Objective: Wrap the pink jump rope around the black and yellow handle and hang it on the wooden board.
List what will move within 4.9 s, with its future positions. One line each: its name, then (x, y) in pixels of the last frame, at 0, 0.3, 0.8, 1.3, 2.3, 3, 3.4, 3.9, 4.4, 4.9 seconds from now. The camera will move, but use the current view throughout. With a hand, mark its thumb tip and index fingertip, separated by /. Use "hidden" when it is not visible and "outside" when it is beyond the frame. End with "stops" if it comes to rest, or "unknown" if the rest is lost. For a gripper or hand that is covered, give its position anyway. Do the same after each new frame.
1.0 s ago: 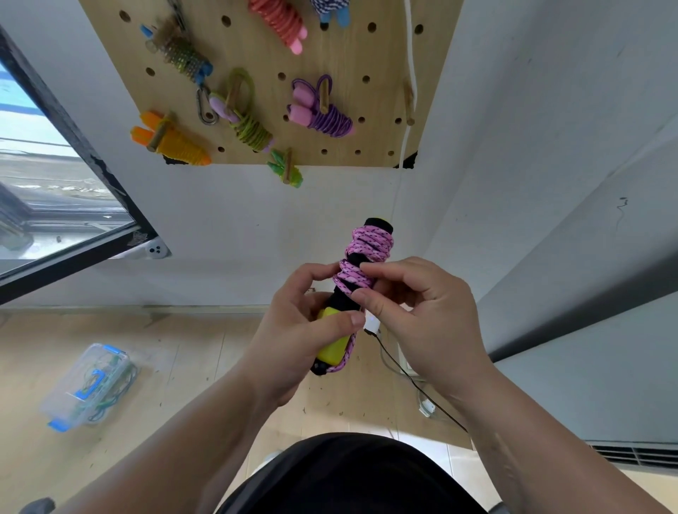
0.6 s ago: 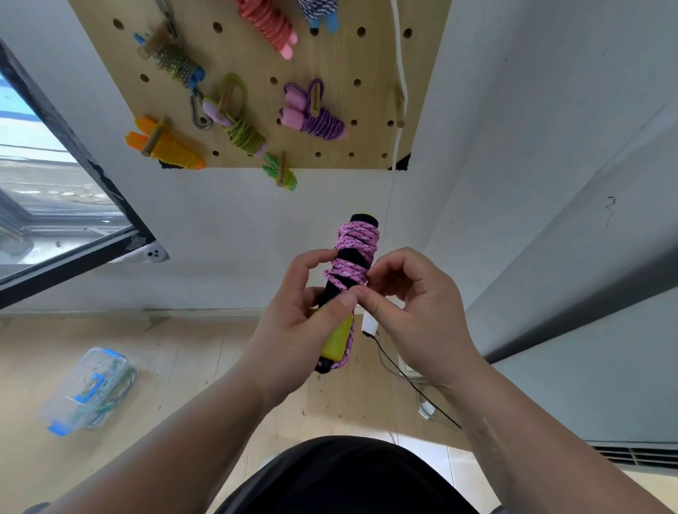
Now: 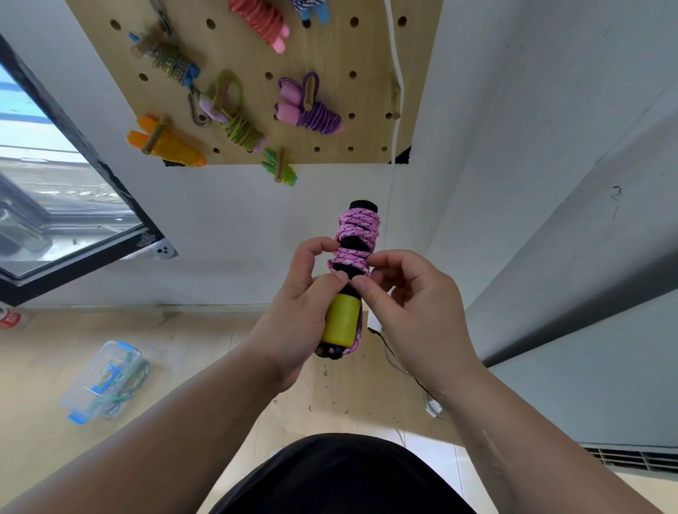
pink jump rope with black and yellow handles: (349, 278) (346, 269) (339, 284) (330, 267) (323, 263) (340, 267) (374, 281) (403, 288) (355, 202) (335, 181)
left hand: (340, 271)/(348, 248) (332, 263)/(342, 242) (342, 264)/(343, 258) (326, 252)/(323, 244) (320, 252)/(325, 240) (342, 257)/(339, 245) (375, 295)/(364, 270) (404, 304)/(394, 268) (360, 219)/(357, 188) (343, 191)/(341, 179)
right hand: (355, 276)/(362, 262) (352, 266)/(360, 268) (339, 282)/(349, 273) (330, 273)/(337, 252) (326, 268)/(329, 265) (355, 268)/(353, 274) (394, 258)/(396, 269) (420, 272)/(418, 280) (372, 184)/(373, 180) (375, 167)/(358, 166)

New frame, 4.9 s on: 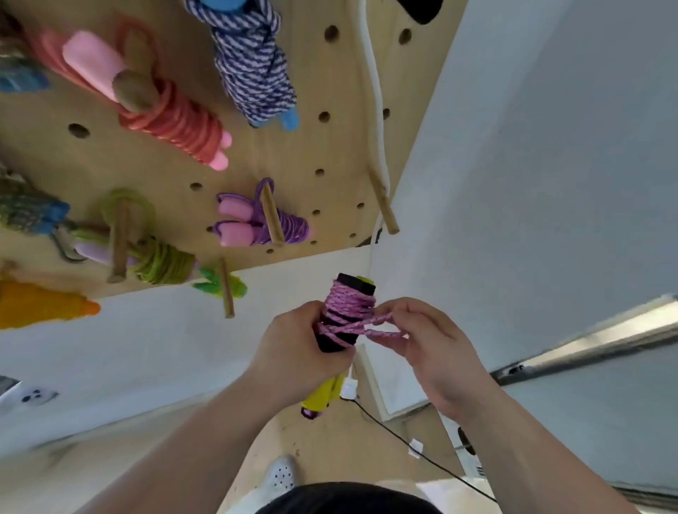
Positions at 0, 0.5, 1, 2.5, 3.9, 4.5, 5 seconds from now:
pink jump rope with black and yellow handles: (338, 339) (366, 322) (368, 321) (382, 253) (367, 227) (360, 233) (357, 232)
left hand: (350, 346)/(338, 323) (377, 293)/(387, 293) (371, 275)/(375, 285) (375, 258)/(366, 241) (359, 221)/(356, 224) (354, 229)/(339, 235) (349, 221)/(338, 234)
right hand: (393, 315)/(376, 326) (394, 282)/(395, 283) (388, 301)/(394, 298) (406, 221)/(398, 217) (388, 215)/(387, 214) (369, 248)/(375, 224) (378, 232)/(390, 218)

